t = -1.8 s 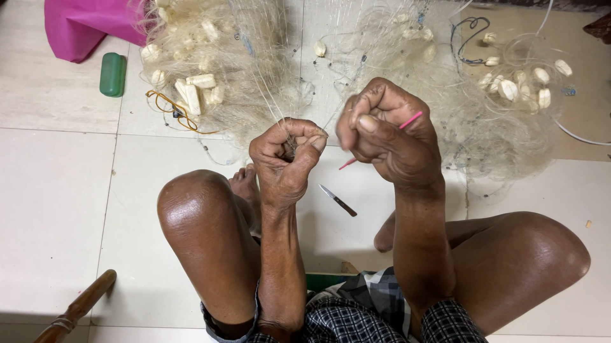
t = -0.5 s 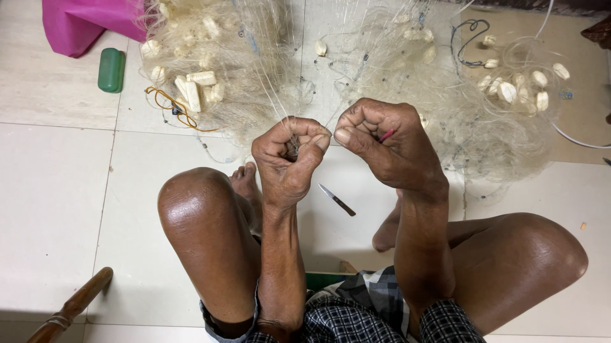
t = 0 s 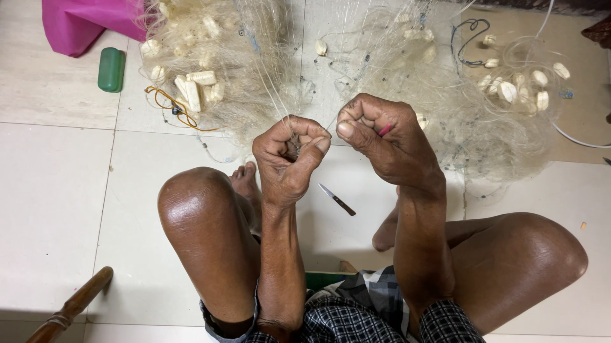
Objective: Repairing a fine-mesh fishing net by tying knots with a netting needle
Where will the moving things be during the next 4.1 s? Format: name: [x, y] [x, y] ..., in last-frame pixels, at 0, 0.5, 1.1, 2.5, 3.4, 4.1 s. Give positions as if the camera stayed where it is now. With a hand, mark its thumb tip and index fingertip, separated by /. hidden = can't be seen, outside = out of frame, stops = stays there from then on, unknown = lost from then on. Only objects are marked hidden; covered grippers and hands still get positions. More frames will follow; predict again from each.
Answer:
right hand: [340, 125]/[346, 139] [340, 124]/[345, 137] [338, 127]/[345, 139] [334, 144]/[335, 132] [336, 130]/[341, 137] [332, 119]/[333, 128]

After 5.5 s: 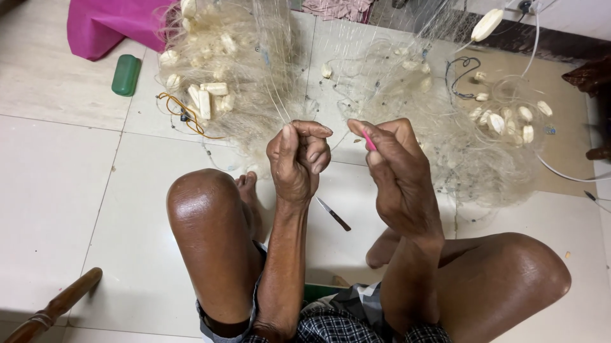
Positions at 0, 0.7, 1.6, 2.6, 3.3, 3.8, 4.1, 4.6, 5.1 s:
pink netting needle: [370, 144] [359, 149] [328, 143] [457, 188] [388, 155] [384, 167] [399, 166] [397, 172] [396, 160]
fine-mesh nylon fishing net: [325, 145] [326, 143] [311, 139] [328, 149] [339, 141] [341, 144] stops
left hand: [287, 127]/[323, 131] [283, 127]/[327, 131] [294, 126]/[331, 130] [318, 151]/[325, 140] [331, 148]/[338, 140] [328, 153]/[338, 147] stops
right hand: [370, 154]/[352, 123] [353, 145]/[351, 142] [326, 144]/[327, 135] [469, 156]/[470, 157] [354, 162]/[356, 153] [359, 171]/[361, 179] [392, 161]/[388, 167] [410, 155]/[401, 164] [410, 134]/[403, 145]

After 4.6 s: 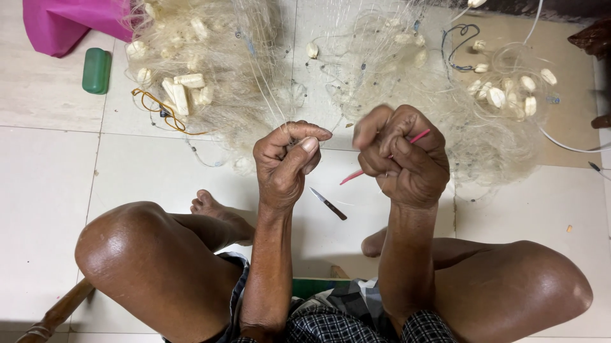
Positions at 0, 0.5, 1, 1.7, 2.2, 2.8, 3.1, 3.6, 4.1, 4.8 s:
pink netting needle: [387, 157] [385, 144] [369, 119] [396, 137] [332, 209] [319, 184] [313, 171] stops
small dark-handled knife: [328, 204] [328, 204] [328, 204] [328, 204] [328, 204] [324, 208] [343, 209] [385, 130] [355, 140] [334, 136]
fine-mesh nylon fishing net: [327, 133] [326, 135] [324, 134] [317, 129] [325, 130] [318, 123] [309, 120] [309, 127] [314, 130] [318, 130]
left hand: [311, 144]/[323, 136] [313, 145]/[323, 138] [316, 138]/[318, 133] [310, 132]/[308, 130] [323, 136]/[320, 135] [313, 127]/[311, 126] [304, 124]/[301, 123] [301, 128]/[300, 127] [306, 133]/[304, 133] [314, 136]/[313, 137]
right hand: [397, 141]/[388, 151] [397, 116]/[390, 128] [367, 85]/[364, 102] [420, 84]/[393, 86] [322, 165]/[318, 178] [323, 208]/[325, 206] [336, 206]/[337, 202] [373, 130]/[364, 148] [312, 141]/[321, 146] [329, 130]/[322, 160]

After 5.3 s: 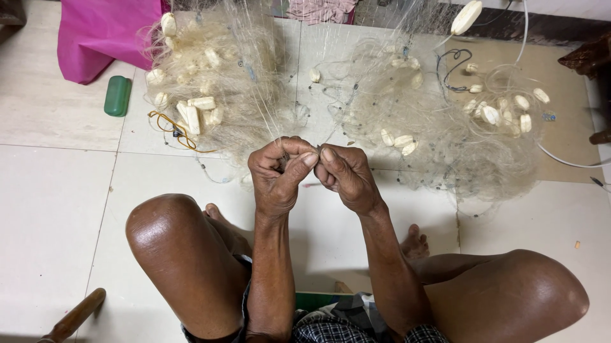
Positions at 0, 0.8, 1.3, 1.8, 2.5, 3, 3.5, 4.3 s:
pink netting needle: [309, 186] [309, 186] [304, 194] [299, 202] [348, 208] [368, 187] [400, 90] [308, 121]
small dark-handled knife: [320, 152] [359, 185] [340, 226] stops
fine-mesh nylon fishing net: [318, 151] [302, 149] [303, 143] [299, 143] [280, 140] [285, 138] [292, 143] [304, 145]
left hand: [320, 156]/[317, 154] [293, 149]/[293, 146] [297, 145]/[296, 140] [293, 144]/[292, 141] [270, 134]/[272, 132] [278, 132]/[279, 129] [278, 136]/[288, 138] [293, 151]/[297, 143]
right hand: [328, 146]/[326, 178] [351, 165]/[345, 171] [328, 194]/[331, 181] [309, 169]/[306, 179] [391, 176]/[365, 177] [382, 165]/[374, 160] [428, 99]/[418, 82] [327, 153]/[336, 134]

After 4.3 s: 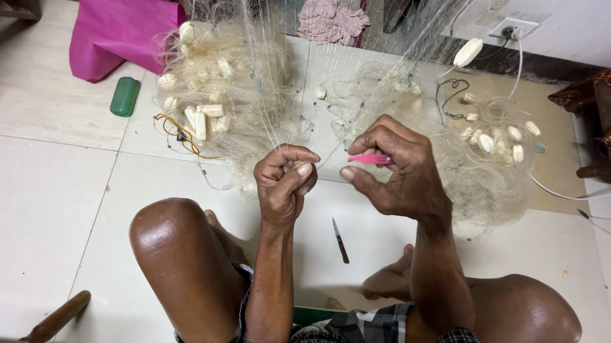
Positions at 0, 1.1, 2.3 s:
pink netting needle: [370, 159] [403, 161] [414, 144]
fine-mesh nylon fishing net: [318, 163] [333, 161] [326, 161]
left hand: [306, 167]/[312, 160] [329, 171]/[324, 167] [323, 168]/[317, 163]
right hand: [342, 173]/[352, 156] [344, 152]/[348, 163] [367, 161]/[352, 146]

